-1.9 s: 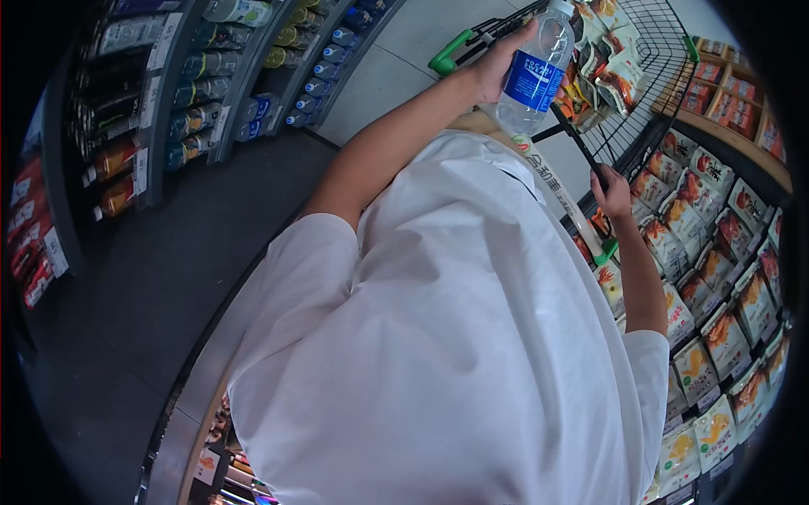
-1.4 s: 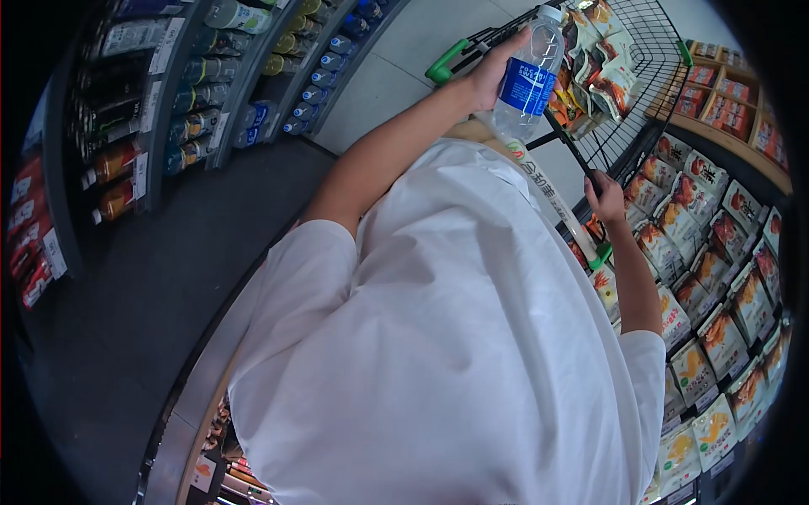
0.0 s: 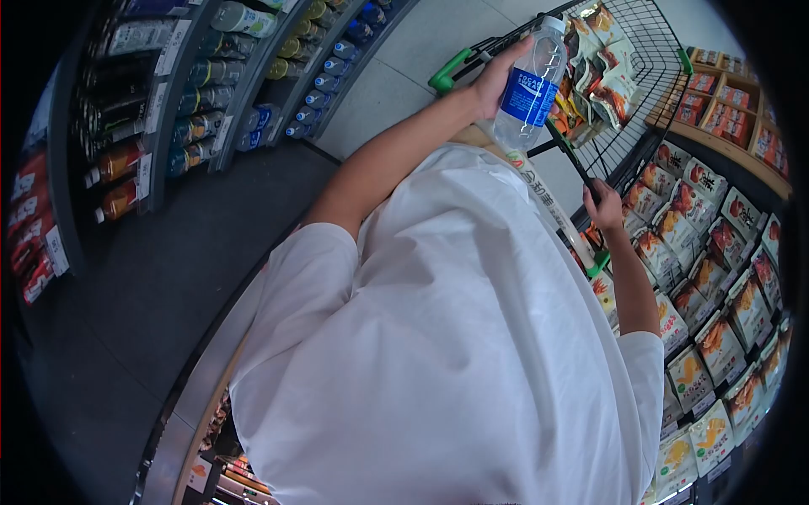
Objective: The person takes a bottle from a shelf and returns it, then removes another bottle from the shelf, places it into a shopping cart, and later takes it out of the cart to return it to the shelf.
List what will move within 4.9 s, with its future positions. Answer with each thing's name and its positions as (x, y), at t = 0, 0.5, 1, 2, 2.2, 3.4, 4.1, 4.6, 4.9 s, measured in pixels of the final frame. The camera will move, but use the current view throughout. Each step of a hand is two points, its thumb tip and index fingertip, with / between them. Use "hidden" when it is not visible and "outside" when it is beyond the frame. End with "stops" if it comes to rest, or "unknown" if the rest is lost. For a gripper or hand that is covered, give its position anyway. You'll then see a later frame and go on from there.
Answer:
clear Pocari Sweat bottle with blue label: (531, 87) (527, 81) (527, 84) (529, 85) (525, 80) (525, 73) stops
left hand: (526, 37)/(560, 73) (513, 29)/(554, 59) (525, 35)/(554, 66) (522, 32)/(557, 65) (515, 27)/(554, 61) (519, 29)/(549, 60) (521, 32)/(549, 60) (511, 28)/(548, 53) (516, 33)/(551, 63)

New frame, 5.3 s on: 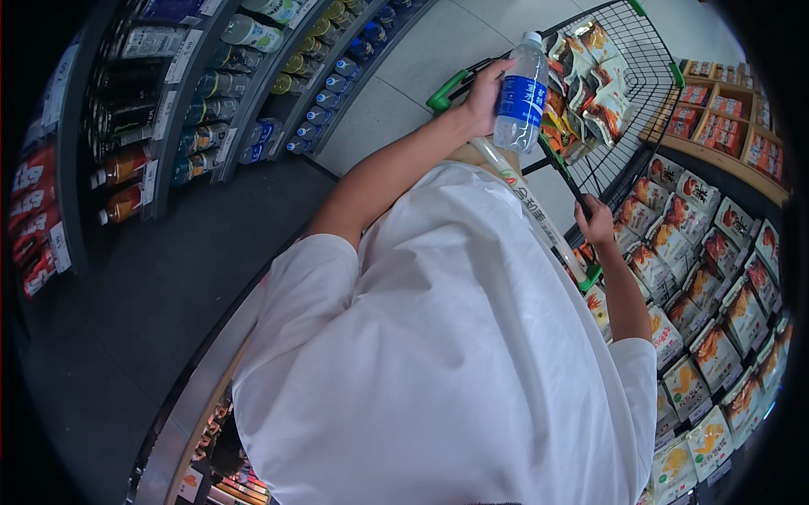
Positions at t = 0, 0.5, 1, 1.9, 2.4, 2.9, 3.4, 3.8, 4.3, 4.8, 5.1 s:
left hand: (513, 59)/(544, 85) (535, 90)/(546, 80) (539, 87)/(542, 69) (542, 87)/(543, 76) (533, 68)/(542, 78) (504, 47)/(539, 81) (524, 68)/(545, 79) (529, 70)/(544, 83) (529, 71)/(541, 90) (522, 56)/(551, 79) (520, 55)/(553, 76)

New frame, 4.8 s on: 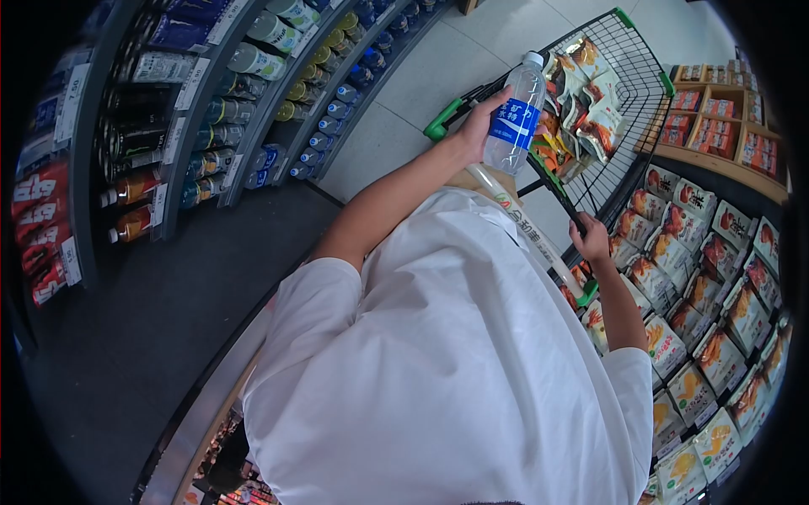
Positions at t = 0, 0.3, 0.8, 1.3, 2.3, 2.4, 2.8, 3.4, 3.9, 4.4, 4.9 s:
clear Pocari Sweat bottle with blue label: (516, 116) (517, 110) (500, 39) outside outside outside outside outside outside stops
wire shopping cart with green trim: (588, 129) (588, 129) (583, 113) (586, 111) (598, 121) (599, 122) (602, 126) (593, 125) stops
left hand: (508, 84)/(538, 103) (506, 83)/(539, 99) (519, 76)/(490, 7) outside outside outside outside outside outside outside outside

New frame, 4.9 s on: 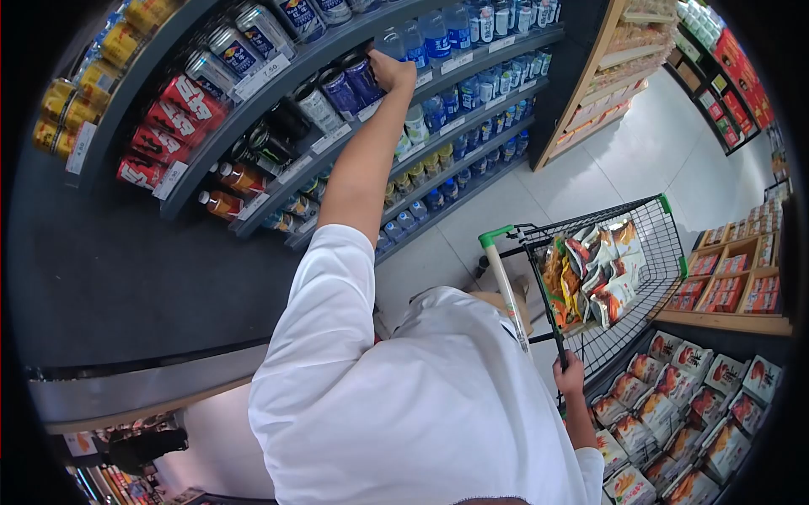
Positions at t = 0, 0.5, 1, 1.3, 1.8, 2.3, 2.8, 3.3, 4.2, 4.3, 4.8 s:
clear Pocari Sweat bottle with blue label: (393, 50) (391, 52) (388, 56) (386, 67) stops
left hand: (408, 63)/(370, 48) (402, 34)/(377, 31) (403, 53)/(381, 41) (499, 132)/(503, 124) (533, 249)/(529, 242) (536, 246)/(532, 241) (536, 246)/(531, 241) (533, 248)/(526, 245) (533, 278)/(522, 249) stops

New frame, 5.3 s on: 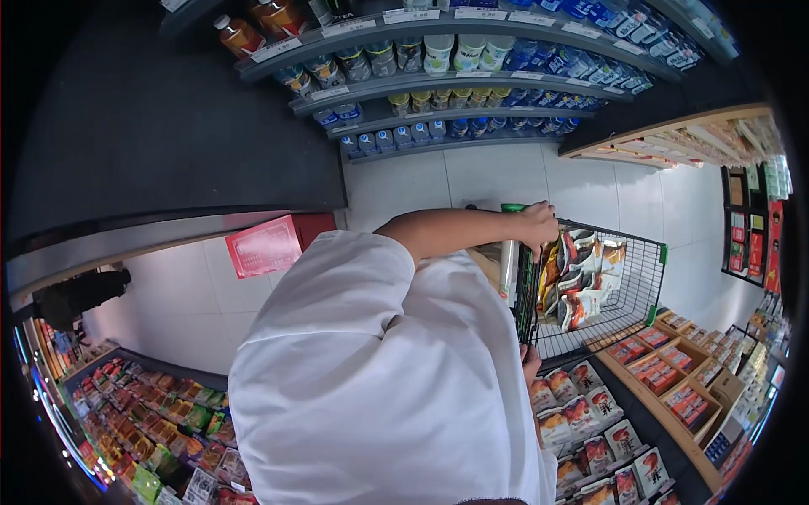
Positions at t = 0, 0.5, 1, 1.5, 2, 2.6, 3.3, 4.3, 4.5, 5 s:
blue Gatorade bottle with yellow cap: (295, 78) (295, 78) (295, 78) (295, 78) (295, 78) (295, 78) (296, 82) (262, 102) (277, 108) (371, 147)
left hand: (530, 262)/(539, 236) (530, 262)/(540, 236) (530, 261)/(538, 234) (529, 263)/(536, 235) (530, 262)/(539, 235) (383, 100)/(381, 95) (298, 68)/(277, 70) (246, 101)/(248, 117) (254, 113)/(260, 122) (322, 129)/(349, 122)

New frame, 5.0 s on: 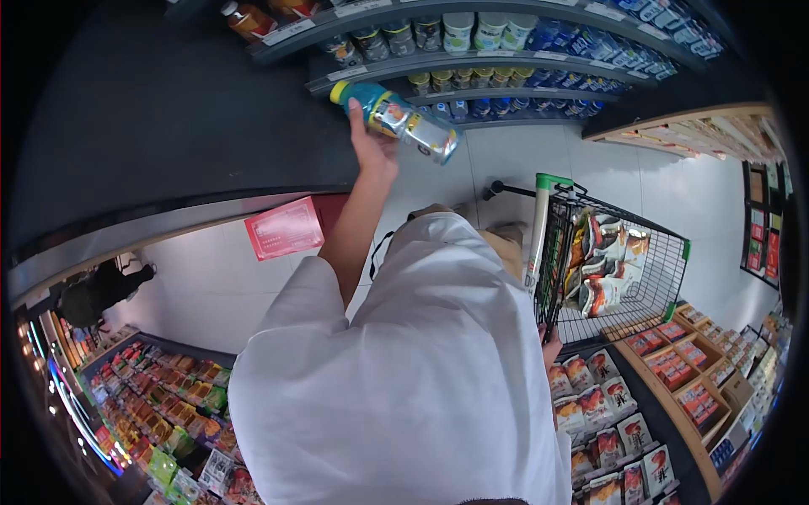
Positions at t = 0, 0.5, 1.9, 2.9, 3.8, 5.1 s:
blue Gatorade bottle with yellow cap: (397, 121) (569, 178) (579, 228) (578, 239) (575, 243) (566, 253)
wire shopping cart with green trim: (608, 269) (611, 275) (604, 284) (602, 286) (605, 288) (592, 306)
left hand: (347, 103)/(374, 97) (555, 118)/(588, 164) (592, 187)/(596, 231) (590, 200)/(591, 241) (589, 209)/(583, 242) (582, 210)/(578, 249)
right hand: (545, 325)/(543, 331) (541, 330)/(542, 330) (535, 341)/(540, 333) (532, 346)/(538, 338) (534, 349)/(540, 342) (537, 358)/(543, 352)

